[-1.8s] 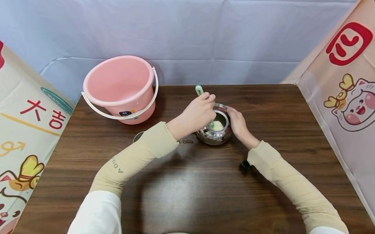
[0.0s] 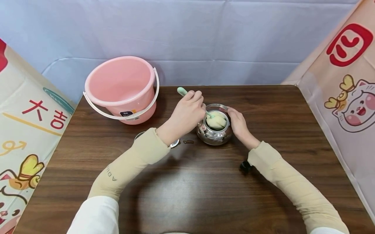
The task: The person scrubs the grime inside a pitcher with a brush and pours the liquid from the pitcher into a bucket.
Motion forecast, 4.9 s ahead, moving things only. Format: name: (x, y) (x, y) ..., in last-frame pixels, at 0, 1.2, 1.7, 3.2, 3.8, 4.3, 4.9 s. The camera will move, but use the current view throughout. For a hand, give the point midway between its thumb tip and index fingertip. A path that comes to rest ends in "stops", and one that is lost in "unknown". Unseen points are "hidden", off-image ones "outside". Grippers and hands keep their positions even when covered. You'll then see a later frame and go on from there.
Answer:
sponge brush with green handle: (204, 111) (191, 108) (187, 110) (160, 119) (135, 125) (115, 129) (91, 137)
left hand: (204, 107) (186, 106) (184, 108) (156, 122) (131, 128) (110, 133) (87, 141)

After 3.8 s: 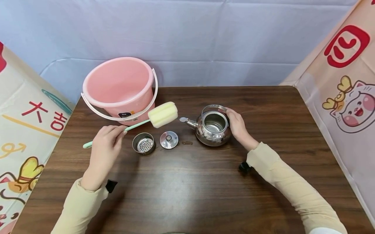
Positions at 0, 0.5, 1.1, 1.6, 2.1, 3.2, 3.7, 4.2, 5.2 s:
sponge brush with green handle: (134, 126) (114, 131) (90, 138) (78, 144) (74, 150) (81, 154) (88, 159) (91, 161) (92, 161)
left hand: (130, 129) (109, 135) (86, 143) (74, 150) (71, 155) (77, 160) (85, 167) (88, 169) (118, 147)

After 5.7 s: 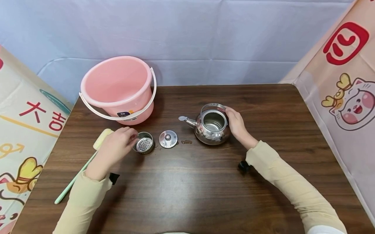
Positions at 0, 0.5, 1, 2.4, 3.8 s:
stainless steel teapot: (212, 127) (212, 127) (212, 127) (212, 126) (210, 114)
left hand: (141, 138) (164, 130) (181, 123) (194, 118) (188, 110)
right hand: (228, 107) (227, 108) (228, 108) (228, 108) (230, 98)

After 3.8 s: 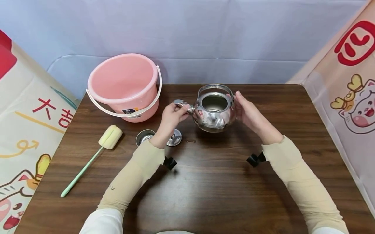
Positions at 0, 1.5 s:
stainless steel teapot: (214, 110) (166, 59)
left hand: (192, 106) (139, 53)
right hand: (235, 95) (187, 57)

